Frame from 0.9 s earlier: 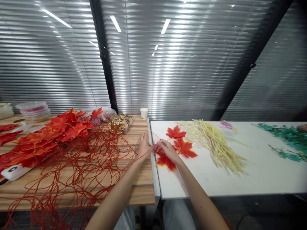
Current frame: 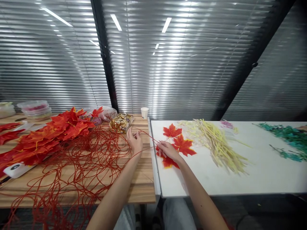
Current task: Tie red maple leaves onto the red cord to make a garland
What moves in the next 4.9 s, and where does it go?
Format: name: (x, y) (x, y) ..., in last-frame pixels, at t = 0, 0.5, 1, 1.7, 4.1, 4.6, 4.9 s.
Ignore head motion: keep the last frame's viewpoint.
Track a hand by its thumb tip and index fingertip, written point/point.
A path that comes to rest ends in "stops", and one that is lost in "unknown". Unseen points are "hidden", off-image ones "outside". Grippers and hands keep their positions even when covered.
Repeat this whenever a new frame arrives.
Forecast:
small red maple leaf sprig: (176, 146) (177, 146) (184, 151) stops
long red maple leaf vine: (54, 134) (54, 134) (54, 134) (54, 134) (54, 134) (71, 127) (81, 124)
left hand: (138, 133)/(134, 126) (131, 132)/(125, 123) (152, 142)/(150, 134) (151, 144)/(150, 138) unknown

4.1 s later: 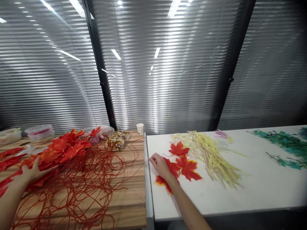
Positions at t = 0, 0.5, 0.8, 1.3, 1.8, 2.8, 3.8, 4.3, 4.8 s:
tangled red cord: (84, 182) (83, 184) (82, 184) (85, 185) (85, 186) (86, 186) (78, 191) stops
long red maple leaf vine: (58, 153) (72, 147) (81, 143) (92, 139) (103, 147) hidden (119, 151) stops

